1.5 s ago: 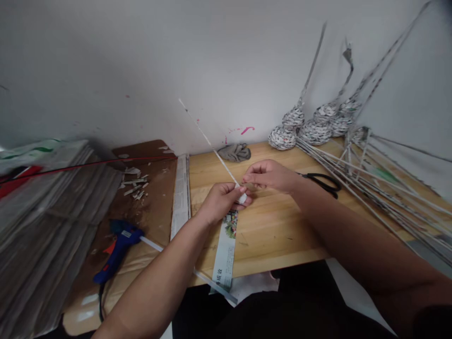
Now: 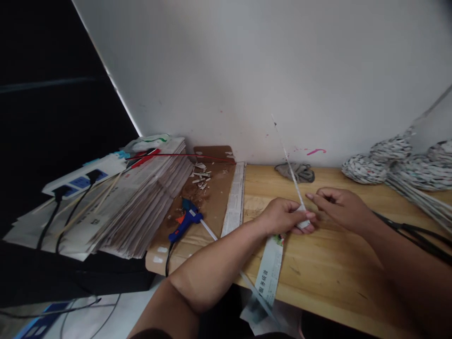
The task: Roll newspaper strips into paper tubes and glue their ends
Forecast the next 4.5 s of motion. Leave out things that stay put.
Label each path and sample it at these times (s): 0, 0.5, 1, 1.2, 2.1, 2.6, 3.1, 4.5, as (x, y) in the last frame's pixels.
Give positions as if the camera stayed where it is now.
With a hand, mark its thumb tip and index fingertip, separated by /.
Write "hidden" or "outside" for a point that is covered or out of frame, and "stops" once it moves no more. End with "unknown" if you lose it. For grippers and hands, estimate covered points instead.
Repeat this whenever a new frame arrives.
partly rolled newspaper strip tube: (302, 207) (306, 208) (310, 211) (306, 211) (306, 214) (307, 215) (309, 216) (313, 220)
left hand: (320, 214)/(316, 222) (323, 218)/(324, 226) (328, 225)/(324, 233) (328, 223)/(321, 229) (319, 223)/(314, 232) (321, 224)/(318, 233) (323, 225)/(319, 231) (329, 229)/(325, 237)
right hand: (306, 196)/(321, 207) (304, 195)/(297, 201) (305, 199)/(294, 205) (304, 199)/(296, 207) (302, 199)/(298, 206) (302, 201)/(301, 207) (304, 203)/(300, 208) (306, 205)/(309, 211)

